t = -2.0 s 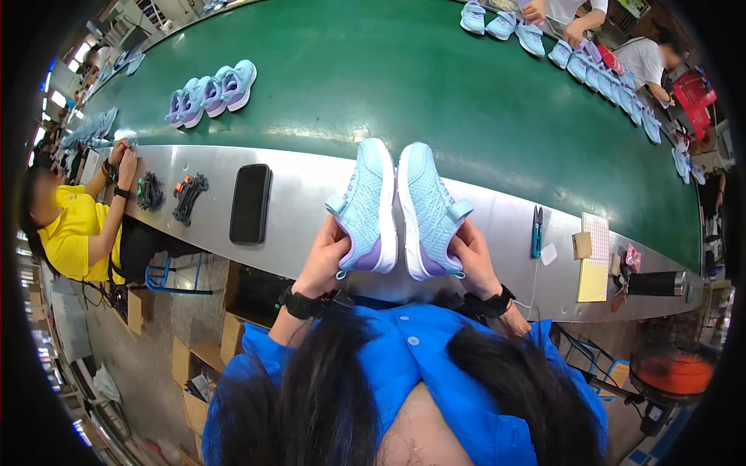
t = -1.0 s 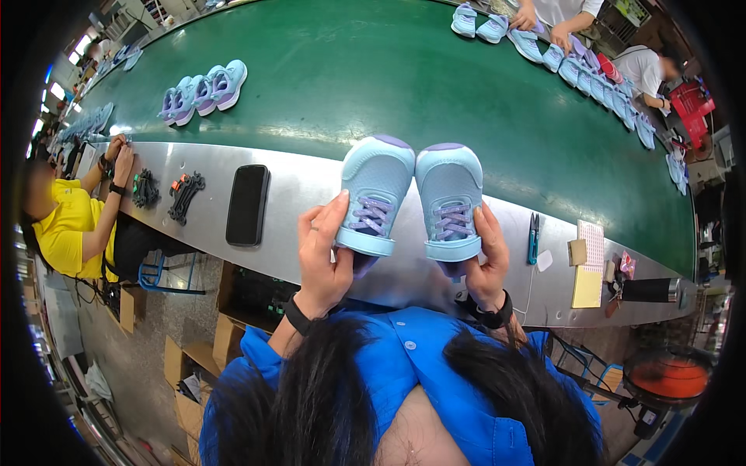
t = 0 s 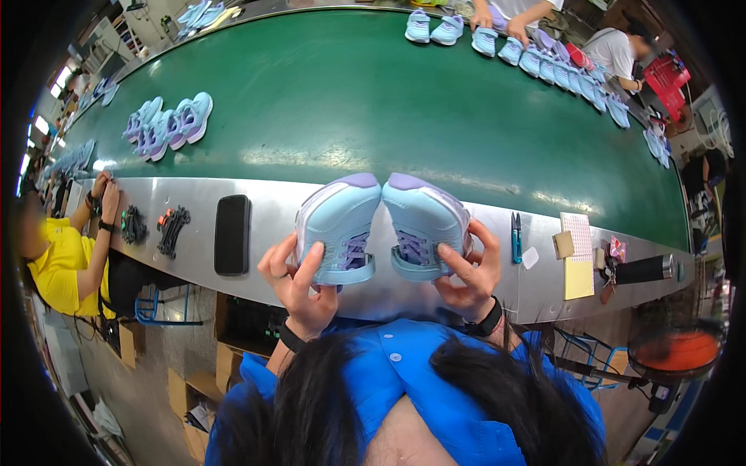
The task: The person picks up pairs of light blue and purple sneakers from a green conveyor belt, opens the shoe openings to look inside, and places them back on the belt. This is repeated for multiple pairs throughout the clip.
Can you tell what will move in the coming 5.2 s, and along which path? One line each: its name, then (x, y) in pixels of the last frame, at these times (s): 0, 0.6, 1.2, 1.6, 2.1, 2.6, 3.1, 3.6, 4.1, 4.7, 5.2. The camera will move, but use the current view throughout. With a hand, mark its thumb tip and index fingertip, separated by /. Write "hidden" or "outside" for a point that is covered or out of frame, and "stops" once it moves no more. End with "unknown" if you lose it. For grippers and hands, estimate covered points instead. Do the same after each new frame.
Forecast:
light blue and purple sneaker: (339, 227) (344, 225) (306, 160) (192, 117) stops
light blue and purple sneaker: (424, 226) (389, 225) (336, 164) (214, 111) stops
light blue and purple sneaker: hidden (460, 10) (460, 10) (460, 10) (460, 10) (456, 19) (427, 24) (366, 83) (382, 143) (422, 241) (400, 253)
light blue and purple sneaker: hidden (435, 8) (435, 8) (435, 8) (435, 8) (435, 20) (411, 35) (399, 123) (432, 160) (469, 238) (474, 244)
left hand: (324, 267)/(324, 245) (346, 256)/(323, 217) (319, 214)/(296, 180) (269, 109)/(248, 85) (392, 137)/(394, 146) (390, 161)/(389, 169) (386, 152)/(383, 155) (378, 135)/(356, 127) (366, 173)/(376, 169) (383, 274)/(380, 233) (360, 286)/(355, 252)
right hand: (445, 268)/(438, 245) (395, 284)/(412, 226) (413, 252)/(411, 229) (416, 248)/(413, 230) (423, 122)/(421, 118) (450, 47)/(467, 48) (445, 68)/(449, 60) (441, 165)/(445, 168) (441, 182)/(432, 180) (466, 248)/(449, 231) (477, 268)/(482, 234)

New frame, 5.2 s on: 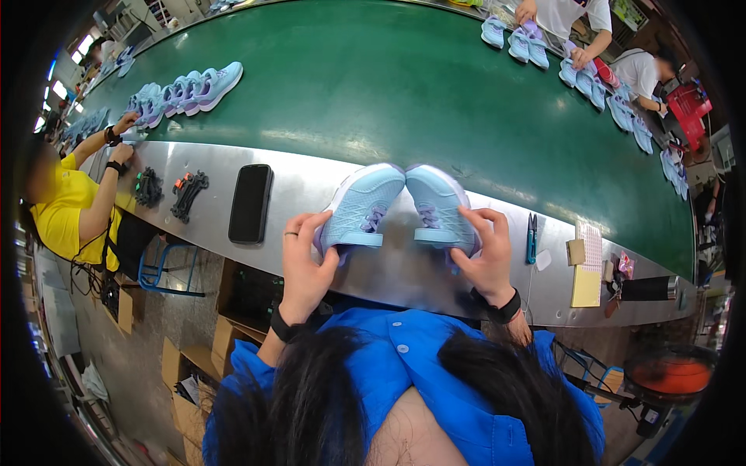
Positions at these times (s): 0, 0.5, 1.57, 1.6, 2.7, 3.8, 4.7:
light blue and purple sneaker: (361, 207) (363, 217) (390, 203) (390, 203) (226, 69) (244, 80) (224, 86)
light blue and purple sneaker: (441, 210) (448, 218) (431, 209) (431, 209) (245, 77) (249, 104) (238, 88)
left hand: (334, 249)/(331, 214) (356, 262)/(323, 214) (380, 256)/(363, 213) (386, 256)/(369, 212) (232, 79)/(211, 64) (214, 122)/(209, 115) (227, 120)/(232, 115)
right hand: (455, 247)/(461, 210) (455, 257)/(484, 216) (465, 240)/(463, 229) (468, 238)/(466, 228) (461, 227)/(460, 222) (457, 227)/(461, 227) (455, 224)/(458, 226)

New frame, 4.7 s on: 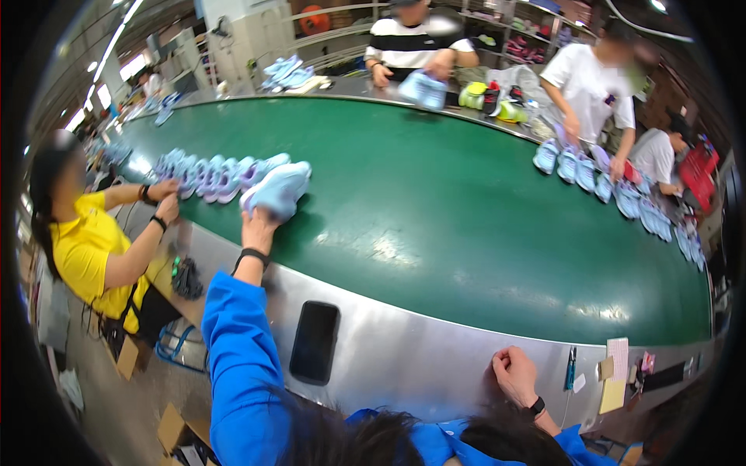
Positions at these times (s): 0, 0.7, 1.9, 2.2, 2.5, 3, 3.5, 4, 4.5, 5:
light blue and purple sneaker: (268, 186) (303, 188) (293, 194) (293, 194) (293, 194) (293, 194) (293, 194) (293, 194) (293, 194) hidden
light blue and purple sneaker: (283, 192) (330, 198) (317, 202) (317, 202) (317, 202) (317, 202) (317, 202) (317, 202) (317, 202) hidden
light blue and purple sneaker: hidden (576, 166) (561, 160) (558, 162) (531, 196) (509, 257) (489, 365) (482, 364) (483, 362) (475, 371)
light blue and purple sneaker: hidden (553, 156) (541, 154) (536, 157) (508, 215) (514, 300) (520, 376) (510, 374) (523, 361) (531, 370)
left hand: (269, 226)/(274, 222) (333, 232)/(323, 204) (505, 311)/(506, 317) (505, 315)/(506, 322) (507, 300)/(505, 303) (498, 331)/(492, 323) (454, 381)/(446, 376) (479, 389)/(456, 371) (475, 395)/(475, 369) (458, 403)/(465, 372)
right hand: (496, 360)/(499, 361) (494, 358)/(492, 355) (542, 164)/(564, 174) (539, 171)/(552, 170) (534, 235)/(534, 223) (503, 278)/(502, 264) (513, 369)/(504, 375) (505, 389)/(525, 357) (530, 376)/(518, 362) (533, 392)/(548, 366)

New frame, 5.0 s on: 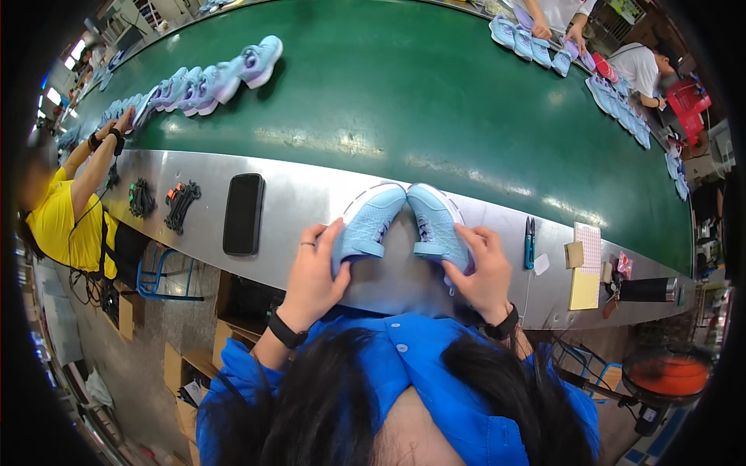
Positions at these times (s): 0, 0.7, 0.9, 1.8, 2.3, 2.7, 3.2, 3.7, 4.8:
light blue and purple sneaker: (367, 226) (377, 204) (381, 207) (302, 79) (252, 76) stops
light blue and purple sneaker: (439, 230) (423, 208) (424, 213) (340, 80) (284, 71) stops
light blue and purple sneaker: hidden hidden hidden (505, 31) (505, 31) (505, 31) (508, 35) (463, 65) (479, 240)
light blue and purple sneaker: hidden hidden hidden (484, 21) (484, 21) (484, 21) (485, 28) (464, 94) (512, 244)
left hand: (344, 263)/(339, 220) (363, 239)/(358, 208) (370, 254)/(355, 213) (312, 124)/(293, 98) (428, 161)/(429, 169) (426, 154)/(428, 162) (400, 158)/(408, 162) (411, 144)/(411, 145) (442, 264)/(442, 238)
right hand: (449, 262)/(461, 225) (453, 236)/(448, 214) (449, 245)/(443, 226) (452, 241)/(447, 241) (461, 197)/(454, 195) (494, 73)/(490, 67) (490, 42)/(508, 46) (503, 101)/(494, 86) (499, 272)/(493, 253)

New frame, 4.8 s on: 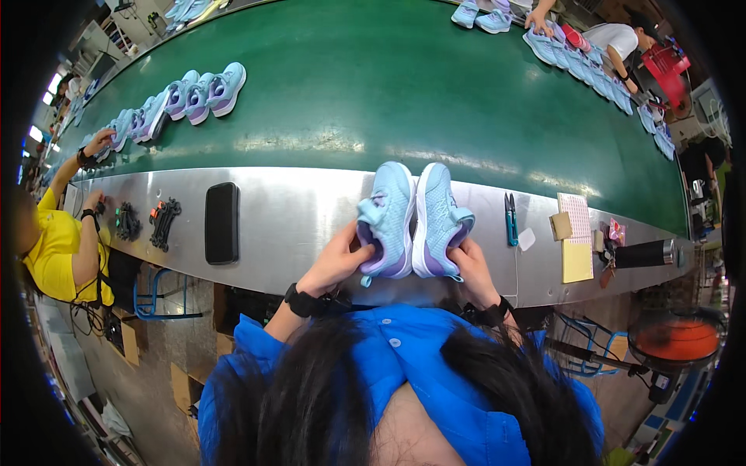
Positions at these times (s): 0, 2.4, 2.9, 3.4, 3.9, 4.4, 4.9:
light blue and purple sneaker: (438, 221) (414, 220) (421, 219) (428, 236) (437, 236) (440, 232) (448, 233)
left hand: (374, 249)/(376, 223) (341, 243)/(340, 248) (370, 190)/(364, 190) (386, 190)/(382, 193) (392, 202)/(390, 200) (387, 202)/(388, 204) (357, 187)/(357, 186)
right hand: (443, 251)/(437, 232) (434, 252)/(440, 223) (437, 238)/(434, 229) (452, 256)/(441, 227) (463, 254)/(456, 222) (476, 255)/(471, 215) (479, 253)/(471, 219)

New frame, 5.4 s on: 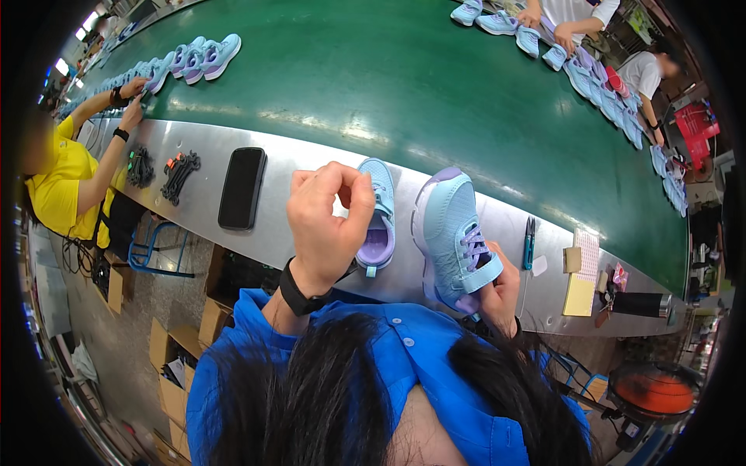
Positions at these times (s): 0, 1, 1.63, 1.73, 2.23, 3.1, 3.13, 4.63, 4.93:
light blue and purple sneaker: (375, 214) (372, 207) (249, 46) (232, 44) (217, 60) stops
light blue and purple sneaker: (453, 240) (416, 214) (282, 46) (257, 47) (235, 63) stops
light blue and purple sneaker: hidden hidden hidden hidden (544, 29) (531, 41) (533, 42) (476, 50) (456, 185)
light blue and purple sneaker: hidden hidden (509, 24) (509, 24) (509, 24) (509, 31) (511, 32) (470, 73) (497, 218)
left hand: (365, 181)/(360, 189) (405, 286)/(410, 254) (258, 91)/(247, 62) (245, 77)/(233, 44) (436, 144)/(437, 153) (434, 151)/(433, 157) (434, 152)/(433, 157) (417, 131)/(405, 122) (391, 172)/(385, 149)
right hand: (470, 267)/(469, 234) (433, 253)/(439, 225) (427, 247)/(420, 233) (428, 247)/(422, 235) (454, 137)/(446, 136) (517, 46)/(536, 54) (518, 47)/(537, 54) (500, 84)/(491, 64) (492, 169)/(468, 146)

